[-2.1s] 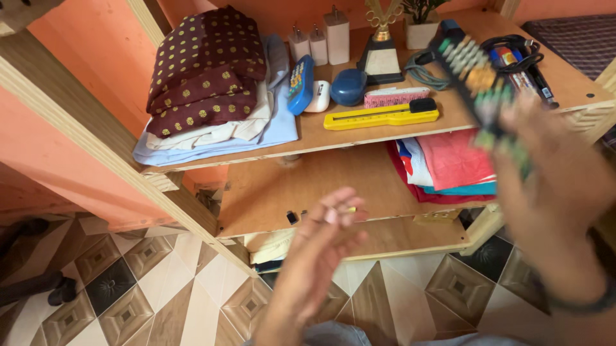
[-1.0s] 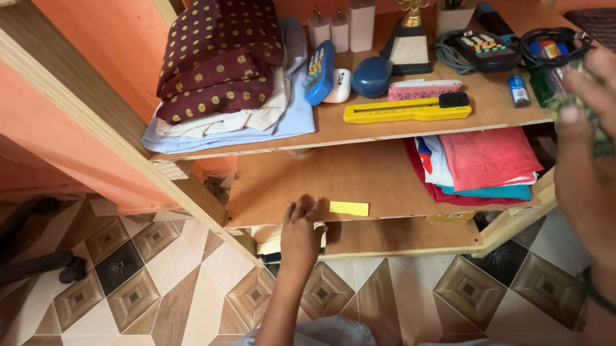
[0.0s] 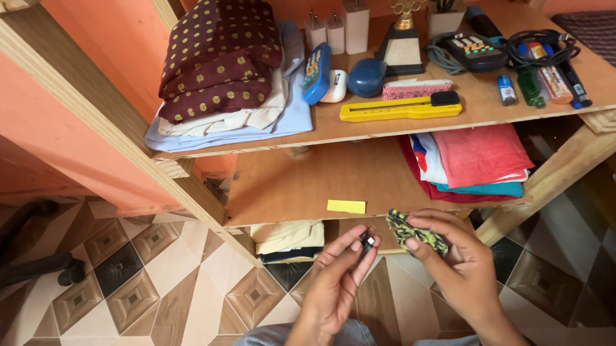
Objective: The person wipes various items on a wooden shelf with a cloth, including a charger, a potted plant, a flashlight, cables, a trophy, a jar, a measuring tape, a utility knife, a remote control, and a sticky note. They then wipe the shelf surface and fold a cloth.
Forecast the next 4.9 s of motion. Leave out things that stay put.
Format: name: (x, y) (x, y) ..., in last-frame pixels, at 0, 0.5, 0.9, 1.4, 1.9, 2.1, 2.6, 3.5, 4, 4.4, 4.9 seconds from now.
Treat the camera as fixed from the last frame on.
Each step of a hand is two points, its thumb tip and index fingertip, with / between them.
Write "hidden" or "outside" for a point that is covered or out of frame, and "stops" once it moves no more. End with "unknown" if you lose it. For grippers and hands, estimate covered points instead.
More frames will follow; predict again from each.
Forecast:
yellow and dark patterned wiping cloth: (416, 234) (361, 251) (376, 234) (415, 231) (430, 237) (428, 233) (417, 227) (426, 217) (410, 224) (381, 217) (389, 196)
yellow sticky note pad: (346, 206) (346, 206) (346, 206) (346, 206) (346, 206) (346, 206) (346, 211) (382, 198) (344, 63) (336, 61) (336, 61)
small black USB adapter: (366, 241) (367, 237) (367, 233) (368, 228) (351, 174) (345, 153) (330, 104) stops
small silver USB adapter: (370, 238) hidden hidden hidden hidden hidden (358, 97) stops
round metal padlock: (299, 150) (299, 150) (299, 150) (299, 150) (299, 150) (299, 150) (299, 150) (299, 150) (310, 160) (317, 166) (324, 173)
left hand: (354, 246)/(363, 229) (369, 255)/(365, 228) (367, 250)/(370, 231) (355, 236)/(357, 216) (349, 98)/(365, 77) (353, 109)/(358, 84) (338, 228)/(344, 213) (350, 220)/(352, 208) (335, 93)/(331, 72) (307, 169)/(305, 168) (311, 161)/(326, 159)
right hand: (413, 245)/(414, 220) (394, 266)/(376, 250) (416, 248)/(392, 230) (445, 247)/(426, 228) (463, 250)/(444, 229) (455, 244)/(441, 226) (442, 237)/(431, 219) (455, 234)/(436, 206) (440, 236)/(420, 213) (404, 224)/(386, 206) (396, 205)/(392, 186)

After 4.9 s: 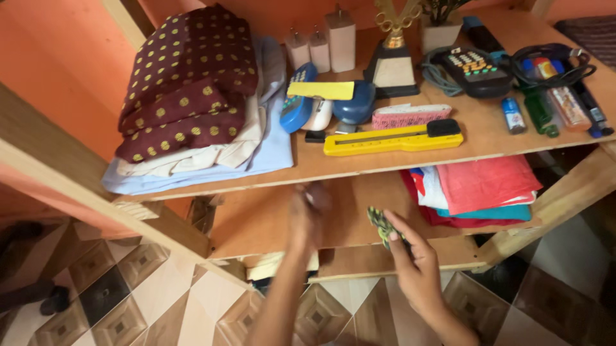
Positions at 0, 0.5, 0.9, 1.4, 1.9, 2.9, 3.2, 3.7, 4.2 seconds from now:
yellow and dark patterned wiping cloth: (383, 227) (349, 252) (353, 230) (344, 227) (338, 239) (418, 238) (385, 225) (373, 255) (347, 260)
round metal padlock: (314, 197) (352, 235) (351, 253) hidden hidden hidden hidden hidden hidden
clear plastic jar with purple lid: hidden hidden hidden hidden hidden (361, 221) (376, 264) (356, 231) hidden
left hand: (298, 187)/(314, 184) (335, 237)/(350, 224) (368, 267)/(327, 228) (263, 185)/(250, 177) (246, 178)/(234, 172) (351, 206)/(367, 201) (345, 232)/(387, 235) (358, 240)/(333, 202) (272, 150)/(252, 146)
right hand: (391, 237)/(385, 216) (382, 271)/(355, 247) (384, 260)/(361, 236) (380, 247)/(353, 222) (369, 253)/(345, 232) (430, 256)/(426, 235) (409, 250)/(387, 229) (384, 248)/(371, 229) (346, 276)/(344, 253)

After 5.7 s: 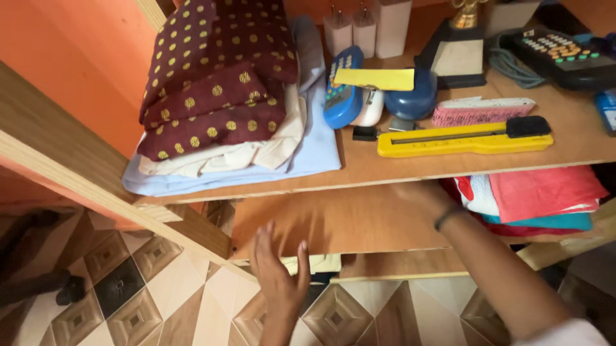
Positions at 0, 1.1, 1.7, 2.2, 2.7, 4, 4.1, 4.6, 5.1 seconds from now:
yellow and dark patterned wiping cloth: hidden (255, 203) (290, 205) (320, 207) (324, 228) outside stops
stack of folded pink and white clothes: (534, 192) (534, 192) (534, 192) (534, 192) (534, 192) (534, 192) (534, 192) (514, 188) (515, 187)
left hand: (303, 243)/(268, 225) (303, 260)/(283, 245) (304, 256)/(281, 238) (298, 262)/(283, 242) (285, 261)/(285, 247) (362, 228)/(360, 208) (415, 205)/(406, 181) (438, 212)/(455, 177) (447, 174)/(438, 158)
right hand: (394, 170)/(394, 160) (261, 226)/(256, 206) (364, 187)/(363, 179) (318, 232)/(322, 203) (350, 249)/(320, 230) (515, 233)/(504, 226) (538, 184)/(535, 170) (494, 168)/(497, 161) (523, 160)/(511, 150)

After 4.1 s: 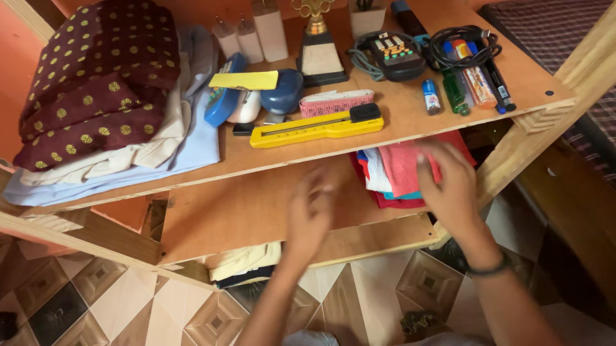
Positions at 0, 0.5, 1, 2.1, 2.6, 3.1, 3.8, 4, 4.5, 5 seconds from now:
stack of folded pink and white clothes: (412, 167) (416, 167) (415, 166) (426, 153) (420, 170) (349, 202) (242, 220) (212, 222) (207, 222) (207, 221)
left hand: (328, 190)/(320, 169) (357, 196)/(367, 163) (360, 161)/(353, 147) (357, 127)/(366, 124) (381, 158)/(370, 152) (306, 199)/(312, 195) (204, 216)/(193, 201) (178, 204)/(176, 198) (189, 197)/(173, 186) (238, 193)/(203, 177)
right hand: (422, 160)/(421, 149) (403, 152)/(407, 146) (422, 142)/(415, 135) (419, 151)/(418, 146) (372, 224)/(377, 186) (406, 201)/(377, 190) (253, 215)/(259, 191) (229, 212)/(235, 195) (222, 210)/(227, 192) (273, 228)/(270, 204)

